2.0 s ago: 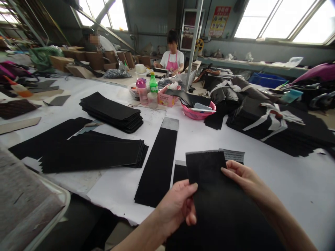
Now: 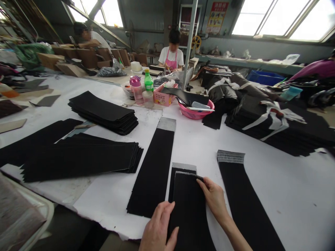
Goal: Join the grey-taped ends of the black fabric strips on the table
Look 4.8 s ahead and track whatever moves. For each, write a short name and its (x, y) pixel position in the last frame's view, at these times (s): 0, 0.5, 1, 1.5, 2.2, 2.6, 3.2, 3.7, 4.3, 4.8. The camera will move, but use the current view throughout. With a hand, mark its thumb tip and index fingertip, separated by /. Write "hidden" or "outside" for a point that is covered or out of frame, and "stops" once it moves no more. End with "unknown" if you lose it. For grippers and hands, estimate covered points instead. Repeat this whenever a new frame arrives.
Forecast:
black fabric strip with narrow grey edge: (189, 220) (194, 221) (201, 223) (193, 218) (191, 212) (191, 210) (193, 206) (192, 205) (192, 206) (192, 208)
left hand: (173, 228)/(175, 205) (177, 224)/(177, 198) (181, 215)/(182, 195) (184, 174)/(178, 180) (178, 168)/(176, 175) stops
right hand: (199, 180)/(205, 190) (203, 184)/(206, 192) (213, 186)/(211, 190) (202, 175)/(206, 183) (201, 171)/(203, 178) stops

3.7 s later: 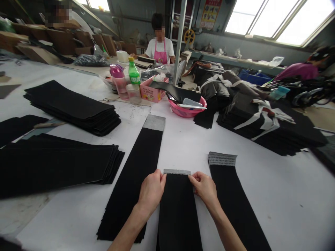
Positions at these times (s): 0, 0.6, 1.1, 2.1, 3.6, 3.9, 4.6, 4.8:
black fabric strip with narrow grey edge: (179, 220) (179, 221) (179, 223) (179, 224) (179, 236) (180, 237) (179, 234) (179, 234)
left hand: (165, 174)/(162, 182) (165, 173)/(162, 180) (165, 174)/(162, 181) (165, 175)/(162, 180) (169, 182)/(173, 178) (172, 184)/(176, 175) (171, 176)/(173, 170) (171, 174)/(175, 171)
right hand: (191, 176)/(193, 183) (191, 175)/(193, 183) (191, 175)/(193, 183) (191, 176)/(193, 182) (185, 186)/(177, 177) (186, 183)/(181, 179) (181, 173)/(181, 172) (181, 173)/(181, 172)

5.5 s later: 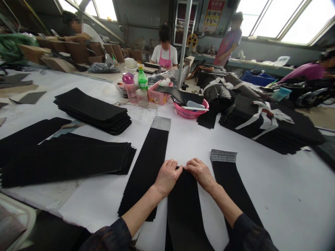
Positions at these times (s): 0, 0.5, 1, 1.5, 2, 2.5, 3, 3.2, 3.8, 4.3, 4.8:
left hand: (179, 170)/(182, 167) (180, 171)/(184, 166) (180, 173)/(186, 166) (180, 172)/(186, 167) (179, 172)/(183, 167) (176, 170)/(179, 169) (172, 170)/(176, 167) (170, 170)/(175, 167) (170, 171)/(174, 166) (167, 172)/(173, 168) (171, 172)/(172, 165)
right hand: (186, 169)/(184, 170) (187, 169)/(185, 169) (190, 169)/(188, 169) (199, 170)/(195, 170) (194, 173)/(190, 170) (187, 170)/(179, 165) (187, 170)/(177, 166) (187, 169)/(177, 165) (187, 169)/(178, 165) (195, 169)/(194, 170) (185, 172)/(187, 172)

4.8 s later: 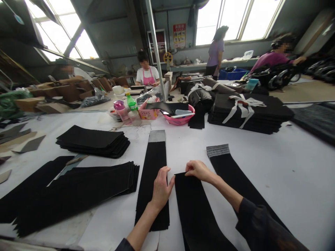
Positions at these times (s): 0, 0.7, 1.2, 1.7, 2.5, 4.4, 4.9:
black fabric strip with narrow grey edge: (196, 220) (180, 194) (131, 188) (88, 184) (70, 195) (107, 181) (107, 181)
black fabric strip with wide grey end: (150, 176) (150, 176) (150, 176) (150, 176) (154, 179) (185, 193) (194, 201)
left hand: (173, 176)/(172, 170) (176, 187)/(177, 183) unknown

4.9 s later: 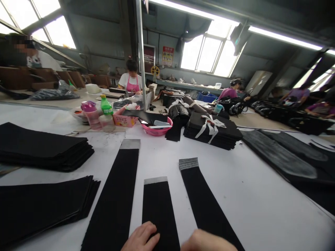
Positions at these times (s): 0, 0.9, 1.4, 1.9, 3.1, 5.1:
black fabric strip with wide grey end: (160, 220) (155, 191) stops
black fabric strip with narrow grey edge: (207, 209) (207, 209) (203, 203) (202, 197) (251, 223) hidden
left hand: (152, 248)/(160, 238) (180, 186)/(184, 177) (186, 180)/(187, 169) (185, 180)/(189, 173) (186, 174)/(192, 169) unknown
right hand: (183, 230)/(182, 233) (190, 173)/(188, 170) (193, 175)/(193, 176) (195, 177)/(192, 167) (291, 214)/(292, 214) unknown

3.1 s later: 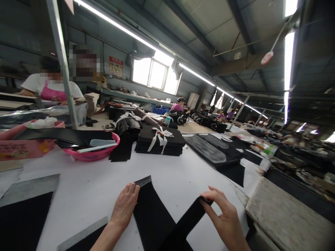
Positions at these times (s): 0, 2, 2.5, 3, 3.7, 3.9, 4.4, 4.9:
black fabric strip with narrow grey edge: (183, 227) hidden outside outside outside outside outside outside

